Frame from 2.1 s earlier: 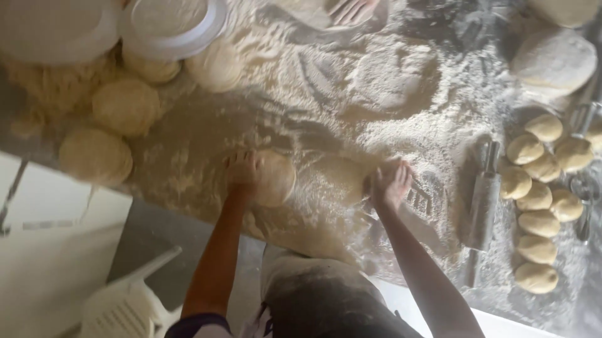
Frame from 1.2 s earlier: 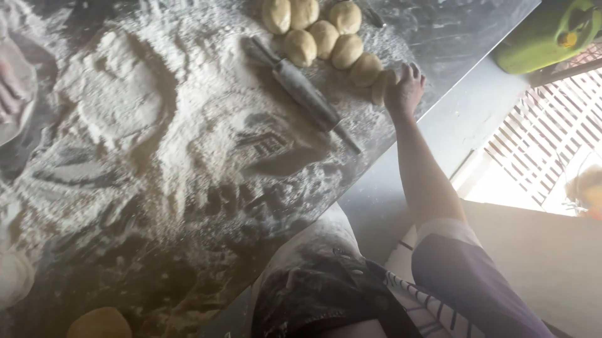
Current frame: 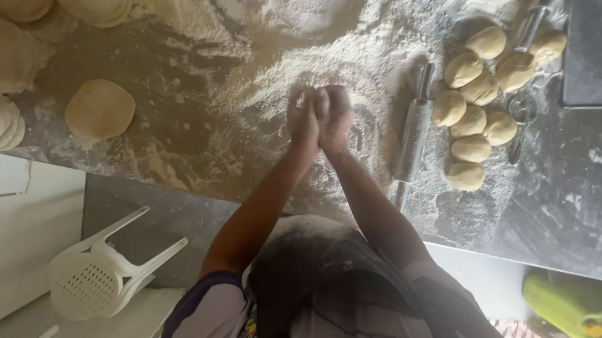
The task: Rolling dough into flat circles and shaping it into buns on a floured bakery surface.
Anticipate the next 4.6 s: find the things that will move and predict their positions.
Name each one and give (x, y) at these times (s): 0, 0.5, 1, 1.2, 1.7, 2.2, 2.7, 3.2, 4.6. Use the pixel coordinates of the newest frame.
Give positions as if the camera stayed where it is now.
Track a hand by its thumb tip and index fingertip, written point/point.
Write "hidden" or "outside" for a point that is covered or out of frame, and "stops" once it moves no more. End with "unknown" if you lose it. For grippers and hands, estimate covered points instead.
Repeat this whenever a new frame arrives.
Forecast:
metal rolling pin: (413, 140) (413, 140) (413, 140) (413, 140) (380, 125) (306, 166) (366, 120) (319, 152) (315, 133)
piece of dough: (322, 102) (280, 111) (290, 108) (316, 152) (304, 161) stops
left hand: (312, 95)/(317, 91) (273, 103)/(274, 98) (296, 102)/(286, 95) (326, 140)/(314, 126) (306, 120)/(303, 105) (255, 123)/(249, 124) (292, 105)/(292, 97) (293, 165)/(292, 155) (266, 89)/(258, 83)
right hand: (329, 93)/(328, 89) (334, 86)/(335, 83) (316, 113)/(307, 110) (336, 152)/(337, 141) (378, 166)/(393, 157) (365, 151)/(362, 158) (384, 163)/(383, 176) (343, 181)/(362, 176) (374, 124)/(372, 131)

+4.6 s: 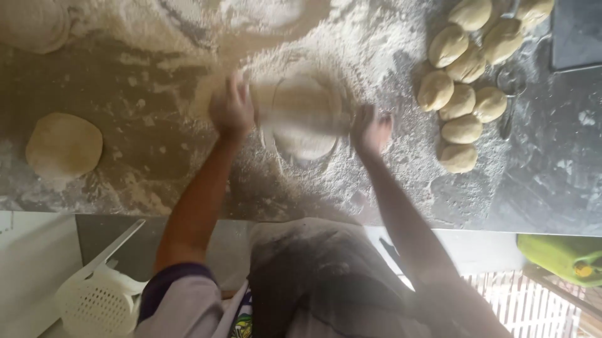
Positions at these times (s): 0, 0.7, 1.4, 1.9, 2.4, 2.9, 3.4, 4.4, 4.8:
metal rolling pin: (303, 116) (394, 138) stops
piece of dough: (305, 118) (313, 129) (100, 167) (70, 151) (150, 172) stops
piece of dough: (458, 158) (458, 158) (458, 158) (458, 158) (458, 158) (472, 160) (464, 127) (301, 119) (344, 176)
left hand: (245, 75)/(236, 70) (313, 113)/(322, 103) (77, 176)/(68, 160) (44, 167)/(38, 164) (162, 192)/(179, 181) (272, 161)/(258, 145) (445, 128)/(442, 120) (298, 107)/(291, 108) (361, 164)/(363, 142)
right hand: (362, 101)/(361, 107) (348, 155)/(368, 131) (122, 147)/(113, 141) (109, 145)/(113, 141) (297, 158)/(299, 150) (480, 154)/(494, 160) (458, 128)/(475, 127) (320, 113)/(315, 105) (384, 163)/(407, 153)

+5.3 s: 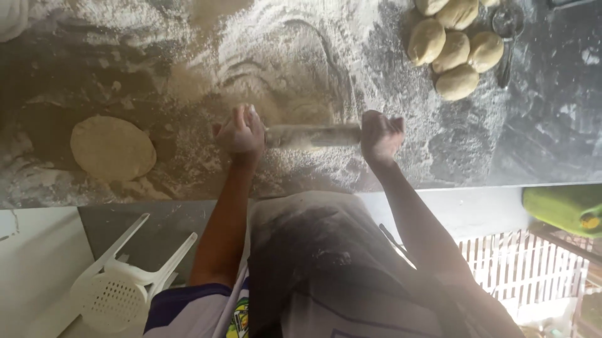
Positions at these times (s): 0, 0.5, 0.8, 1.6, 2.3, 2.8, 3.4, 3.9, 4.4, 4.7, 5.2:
metal rolling pin: (312, 136) (308, 114) (319, 142) (355, 101) stops
piece of dough: (310, 131) (310, 131) (310, 131) (315, 110) (238, 110) (50, 173) (106, 153) (125, 161) stops
piece of dough: (457, 83) (457, 83) (457, 83) (457, 83) (457, 83) (457, 83) (457, 83) (441, 81) (408, 57) (328, 69) (261, 89)
left hand: (248, 102)/(245, 102) (247, 77)/(236, 72) (255, 78)/(244, 74) (311, 62)/(308, 31) (246, 94)/(249, 85) (70, 151)/(70, 144) (124, 131)/(78, 123) (382, 103)/(382, 84) (403, 38)/(397, 26) (312, 53)/(331, 52) (260, 77)/(248, 70)
right hand: (367, 114)/(362, 124) (368, 90)/(367, 99) (374, 101)/(369, 112) (391, 127)/(393, 138) (288, 90)/(267, 81) (126, 148)/(127, 139) (355, 91)/(375, 73) (437, 82)/(442, 83) (437, 39)/(418, 31) (338, 61)/(333, 51) (301, 102)/(302, 78)

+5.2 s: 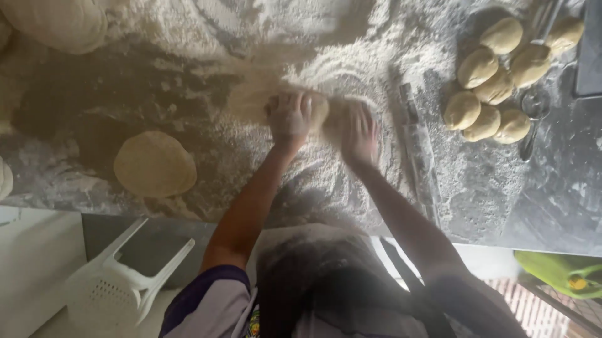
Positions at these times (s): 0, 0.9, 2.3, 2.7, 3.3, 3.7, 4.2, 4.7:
metal rolling pin: (420, 155) (422, 130) (345, 131) (349, 125) (419, 137) stops
piece of dough: (310, 111) (352, 156) (363, 138) (363, 138) (382, 145) (289, 169) (150, 173) (176, 162)
left hand: (310, 100)/(299, 91) (366, 151)/(368, 126) (302, 79)/(295, 76) (297, 77)/(290, 68) (368, 129)/(363, 118) (269, 134)/(269, 131) (128, 174)/(121, 166) (259, 137)/(234, 112)
right hand: (341, 129)/(348, 107) (411, 161)/(436, 157) (404, 133)/(400, 141) (410, 109)/(404, 117) (395, 161)/(420, 144) (328, 149)/(309, 130) (214, 187)/(210, 165) (433, 132)/(451, 123)

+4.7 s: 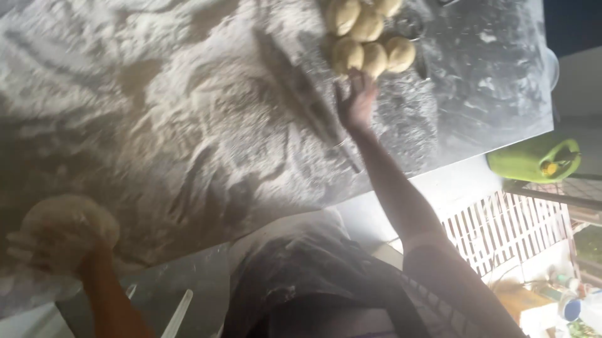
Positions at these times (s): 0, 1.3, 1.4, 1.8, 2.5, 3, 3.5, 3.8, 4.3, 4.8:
metal rolling pin: (310, 101) (310, 101) (310, 101) (310, 101) (310, 101) (310, 101) (295, 156) (292, 130) (300, 139) (301, 148)
piece of dough: (71, 228) (95, 237) stops
piece of dough: (399, 54) (357, 73) (315, 88) (243, 115) (211, 135) (296, 153) (300, 146) stops
left hand: (168, 163)/(127, 151) (334, 73)/(340, 68) (308, 76)/(315, 76) (227, 100)/(229, 103) (186, 141)/(183, 135) (303, 140)/(299, 125) (242, 139)/(239, 138) (225, 109)/(220, 113) (241, 107)/(230, 100) (235, 124)/(226, 122)
right hand: (332, 90)/(345, 75) (354, 57)/(357, 56) (322, 67)/(320, 64) (246, 113)/(241, 96) (207, 110)/(205, 106) (336, 134)/(340, 117) (324, 153)/(329, 141) (344, 99)/(344, 109) (349, 109)/(354, 110) (342, 96)/(344, 104)

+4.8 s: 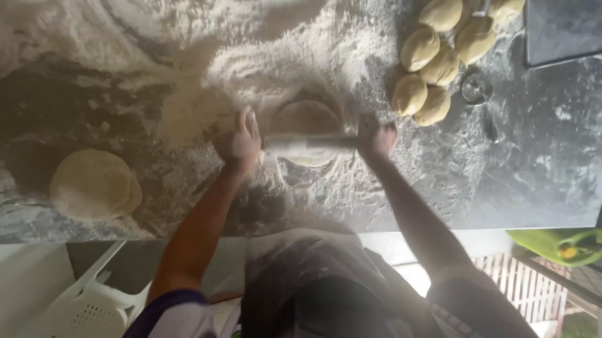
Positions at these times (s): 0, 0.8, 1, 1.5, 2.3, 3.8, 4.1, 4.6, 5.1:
metal rolling pin: (309, 145) (361, 107) (390, 115) stops
piece of dough: (308, 133) (311, 136) (305, 130) (224, 137) (73, 172) (144, 180) stops
piece of dough: (432, 106) (432, 106) (432, 106) (432, 106) (432, 106) (402, 95) (326, 111) (302, 131) (294, 120)
left hand: (250, 103)/(242, 97) (310, 100)/(311, 78) (311, 110)/(303, 103) (225, 116)/(237, 109) (98, 139)/(65, 129) (398, 97)/(407, 76) (309, 90)/(319, 81) (314, 125)/(304, 104) (277, 116)/(274, 109)
right hand: (364, 104)/(364, 113) (379, 140)/(383, 142) (349, 145)/(364, 135) (293, 115)/(265, 99) (217, 184)/(200, 164) (388, 93)/(389, 83) (327, 109)/(334, 79) (332, 123)/(345, 97) (307, 111)/(303, 105)

